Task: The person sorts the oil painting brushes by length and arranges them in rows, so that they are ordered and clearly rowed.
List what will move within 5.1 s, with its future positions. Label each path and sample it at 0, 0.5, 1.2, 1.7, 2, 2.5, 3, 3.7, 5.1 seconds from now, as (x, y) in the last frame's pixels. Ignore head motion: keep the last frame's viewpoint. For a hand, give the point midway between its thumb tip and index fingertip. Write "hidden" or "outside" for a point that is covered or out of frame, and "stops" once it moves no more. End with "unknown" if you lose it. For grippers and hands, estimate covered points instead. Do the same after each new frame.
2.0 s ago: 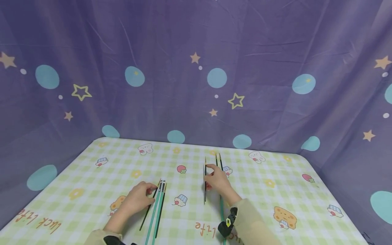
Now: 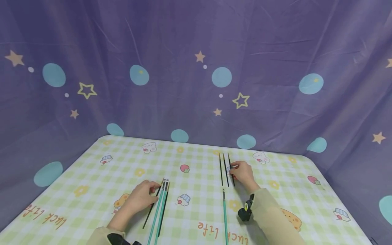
short black paintbrush: (164, 209) (164, 209) (164, 209) (164, 209) (164, 209) (164, 209) (163, 209) (165, 211) (173, 210)
right hand: (226, 168) (226, 168) (209, 169) (190, 179) (179, 186) (165, 193) (162, 195) (162, 198) (165, 202)

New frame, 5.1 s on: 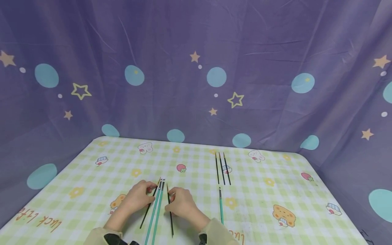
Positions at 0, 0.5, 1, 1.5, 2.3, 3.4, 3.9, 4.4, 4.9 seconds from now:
short black paintbrush: (170, 210) (181, 197) (198, 184) (216, 173) (231, 166) stops
right hand: (162, 202) (174, 188) (192, 175) (211, 166) (227, 163) (228, 166) (221, 165) (206, 171) (185, 182)

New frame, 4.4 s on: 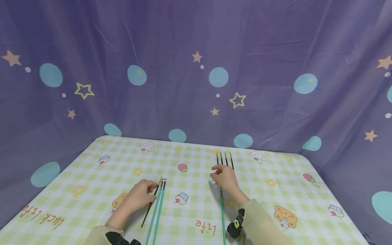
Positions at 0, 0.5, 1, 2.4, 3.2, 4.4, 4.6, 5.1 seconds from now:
long teal paintbrush: (160, 212) (160, 212) (160, 212) (165, 213) (174, 214) (208, 212) (215, 212) (228, 214)
right hand: (207, 171) (187, 182) (167, 194) (158, 201) (167, 204) (201, 199) (208, 199) (222, 201)

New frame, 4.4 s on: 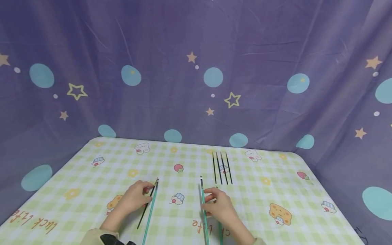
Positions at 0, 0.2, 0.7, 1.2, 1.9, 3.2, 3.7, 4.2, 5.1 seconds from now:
long teal paintbrush: (205, 212) (211, 212) (225, 213) (227, 215) stops
long teal paintbrush: (151, 212) (151, 212) (151, 212) (151, 212) (151, 212) (151, 212) (151, 212) (151, 212) (162, 214)
right hand: (197, 198) (204, 199) (218, 200) (220, 204) (220, 208) (168, 204) (149, 206) (148, 206) (158, 211)

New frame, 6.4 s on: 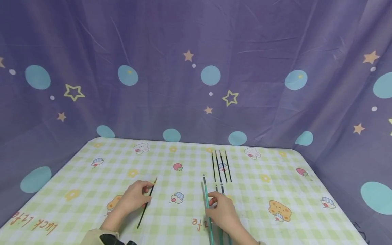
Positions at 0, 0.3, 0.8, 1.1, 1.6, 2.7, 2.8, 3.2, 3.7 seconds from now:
long teal paintbrush: (208, 210) (219, 209) (232, 213) stops
short black paintbrush: (147, 202) (147, 202) (149, 200) (158, 196) (175, 190) (202, 174) (204, 172) (207, 168) (208, 166)
left hand: (148, 191) (148, 191) (150, 189) (158, 186) (174, 179) (199, 165) (200, 164) (203, 160) (203, 159)
right hand: (202, 203) (214, 201) (226, 207) (228, 211) stops

